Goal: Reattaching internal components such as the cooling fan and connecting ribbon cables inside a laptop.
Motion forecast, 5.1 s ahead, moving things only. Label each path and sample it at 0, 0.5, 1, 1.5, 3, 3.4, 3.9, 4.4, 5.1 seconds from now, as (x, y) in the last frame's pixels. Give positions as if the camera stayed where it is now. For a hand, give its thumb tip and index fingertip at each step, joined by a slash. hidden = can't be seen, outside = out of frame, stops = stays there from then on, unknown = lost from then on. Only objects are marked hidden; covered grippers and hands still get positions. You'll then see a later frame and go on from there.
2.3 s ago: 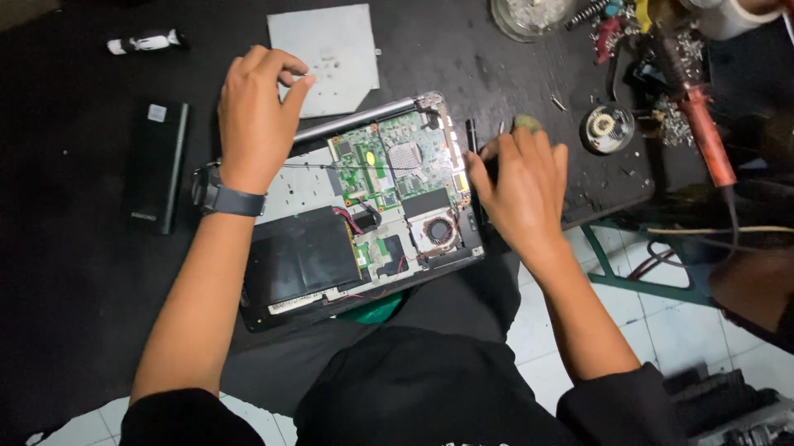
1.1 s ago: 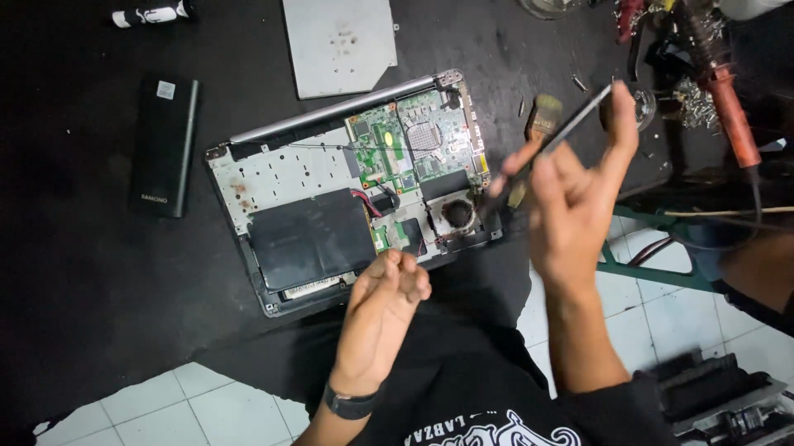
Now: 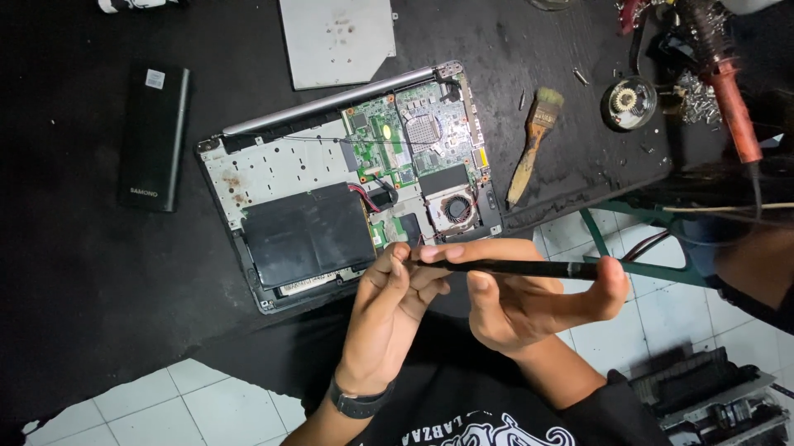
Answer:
black precision screwdriver: (511, 268) (493, 300) (520, 276) (556, 177) (529, 186) (518, 186) (511, 187) (518, 185) (529, 290)
tiny screw: (408, 261) (409, 251) (424, 240) (498, 179) hidden hidden hidden hidden hidden
left hand: (399, 261)/(413, 257) (397, 251)/(414, 247) (409, 245)/(425, 234) (326, 251)/(321, 206) (325, 64)/(327, 40) (335, 29)/(326, 24) (323, 33)/(319, 35) (328, 5)/outside (384, 258)/(374, 212)
right hand: (476, 271)/(597, 272) (448, 301)/(449, 261) (495, 270)/(470, 278) (535, 182)/(609, 168) (504, 189)/(567, 193) (507, 202)/(549, 174) (510, 197)/(537, 188) (517, 195)/(554, 190) (470, 282)/(485, 264)

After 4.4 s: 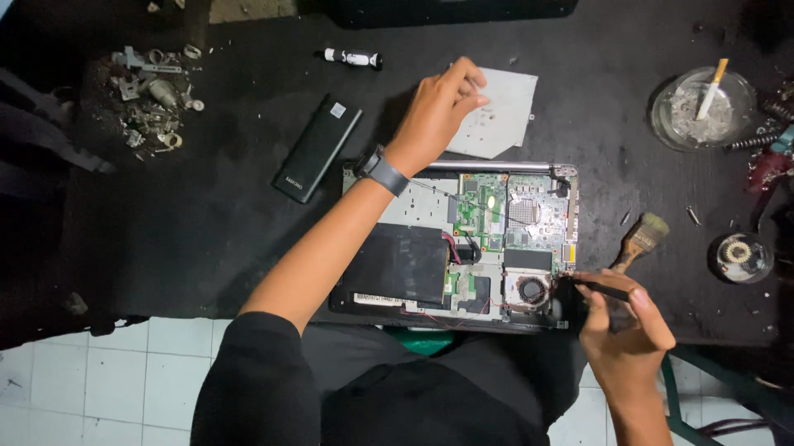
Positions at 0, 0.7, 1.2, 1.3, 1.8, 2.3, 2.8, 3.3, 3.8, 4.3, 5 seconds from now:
black precision screwdriver: (599, 287) (587, 372) (558, 359) (555, 361) (543, 366) (544, 363) (522, 348) (500, 307) (423, 309) (405, 309) (386, 317)
tiny screw: hidden (469, 315) (458, 303) (455, 304) (452, 305) (451, 310) (448, 297) hidden hidden hidden hidden
left hand: (485, 97)/(479, 90) (463, 297)/(464, 259) (452, 301)/(448, 265) (449, 301)/(444, 267) (447, 299)/(441, 268) (448, 305)/(439, 268) (446, 295)/(436, 263) (398, 283)/(388, 239) (390, 305)/(402, 259) stops
right hand: (595, 297)/(635, 303) (533, 345)/(553, 334) (512, 333)/(520, 320) (506, 333)/(514, 320) (490, 346)/(512, 334) (486, 341)/(502, 329) (474, 353)/(496, 306) (472, 309)/(544, 307) (421, 320)/(443, 304) (411, 317)/(411, 309) (395, 317)/(387, 315)

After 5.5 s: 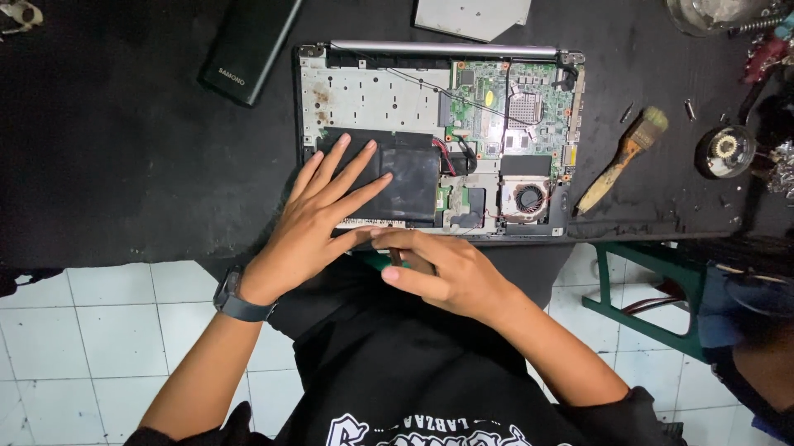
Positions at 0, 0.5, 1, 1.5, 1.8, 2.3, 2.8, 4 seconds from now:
black precision screwdriver: (393, 255) (384, 245) (390, 247) (395, 249) (389, 254) (642, 242) (651, 257) (660, 314)
left hand: (373, 228)/(393, 175) (377, 227)/(393, 174) (378, 230)/(394, 175) (376, 228)/(395, 174) (378, 230)/(398, 174) (426, 133)/(431, 110) (472, 2)/outside (511, 227)/(524, 237)
right hand: (389, 272)/(380, 245) (374, 255)/(383, 243) (383, 263)/(388, 246) (392, 259)/(384, 242) (386, 270)/(386, 244) (606, 240)/(705, 230) (610, 259)/(699, 249) (613, 299)/(598, 269)

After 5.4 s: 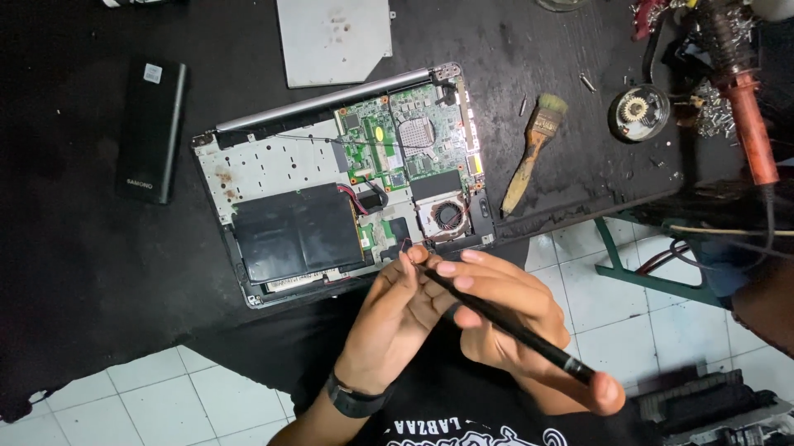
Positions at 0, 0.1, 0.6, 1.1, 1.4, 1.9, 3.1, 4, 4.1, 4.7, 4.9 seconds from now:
black precision screwdriver: (509, 325) (510, 322) (605, 277) (531, 239) (519, 238) (529, 237) (565, 338) (529, 241) (523, 240) (496, 238) (495, 246)
tiny screw: (414, 264) (414, 263) hidden hidden hidden hidden (451, 291) hidden hidden hidden hidden
left hand: (404, 256)/(422, 265) (406, 260)/(422, 267) (358, 243)/(375, 207) (439, 232)/(444, 197) (438, 230)/(442, 197) (436, 226)/(444, 202) (445, 285)/(449, 281) (421, 217)/(427, 196) stops
right hand: (463, 319)/(465, 281) (470, 314)/(465, 282) (563, 265)/(695, 302) (515, 239)/(580, 242) (502, 238)/(558, 246) (508, 238)/(579, 226) (520, 330)/(506, 301) (515, 242)/(577, 247) (508, 240)/(564, 244) (473, 243)/(516, 235) (475, 253)/(518, 261)

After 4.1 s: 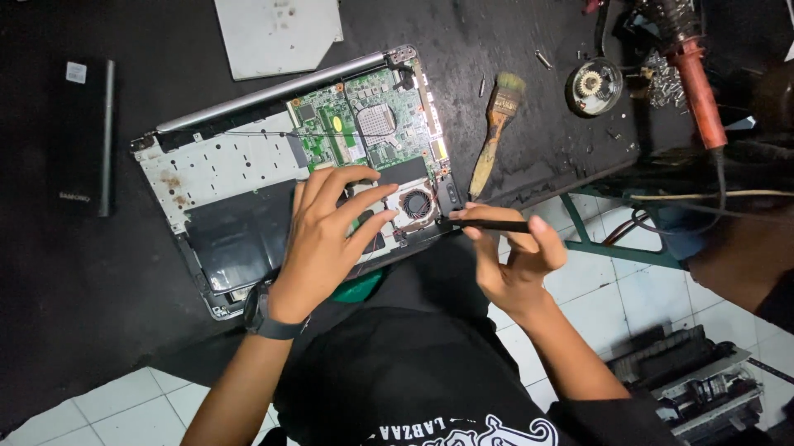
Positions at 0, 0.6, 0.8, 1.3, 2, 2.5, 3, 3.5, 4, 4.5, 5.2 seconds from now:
black precision screwdriver: (490, 224) (464, 225) (463, 233) (458, 235) (465, 232) (471, 234) (470, 235) (494, 372) (460, 359) (454, 356) (426, 366)
tiny screw: hidden hidden hidden hidden hidden hidden hidden hidden (348, 290) (347, 284) (347, 271)
left hand: (390, 214)/(394, 188) (394, 212)/(394, 189) (393, 210)/(393, 189) (394, 210)/(394, 189) (384, 211)/(396, 192) (298, 56)/(291, 40) (300, 57)/(294, 66) (331, 285)/(334, 259) (339, 280)/(341, 263) (342, 281)/(341, 261) (345, 273)/(347, 257)
right hand: (476, 225)/(530, 224) (442, 231)/(482, 219) (445, 241)/(486, 246) (438, 237)/(464, 249) (453, 231)/(478, 238) (465, 227)/(503, 246) (466, 242)/(505, 236) (445, 358)/(482, 354) (410, 346)/(408, 327) (407, 346)/(407, 321) (403, 365)/(390, 329)

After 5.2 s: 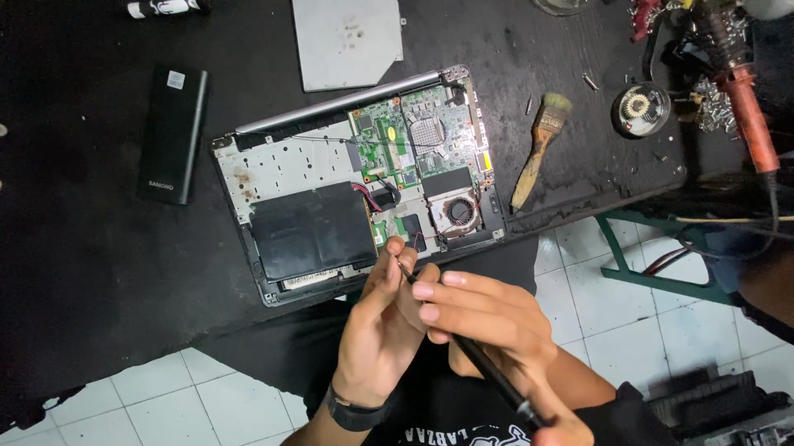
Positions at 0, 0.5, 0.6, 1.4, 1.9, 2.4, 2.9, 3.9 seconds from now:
black precision screwdriver: (471, 351) (559, 249) (535, 240) (469, 240) (451, 248) (454, 249) (456, 243) (567, 242)
left hand: (394, 266)/(395, 252) (361, 225)/(371, 206) (373, 214)/(375, 202) (419, 212)/(426, 206) (425, 222)/(428, 199) (427, 222)/(428, 201) (430, 223)/(428, 201) (416, 263)/(408, 240)
right hand: (451, 347)/(438, 316) (530, 242)/(635, 260) (509, 237)/(591, 246) (454, 242)/(496, 231) (439, 250)/(458, 248) (442, 253)/(459, 252) (445, 248)/(466, 239) (541, 245)/(632, 213)

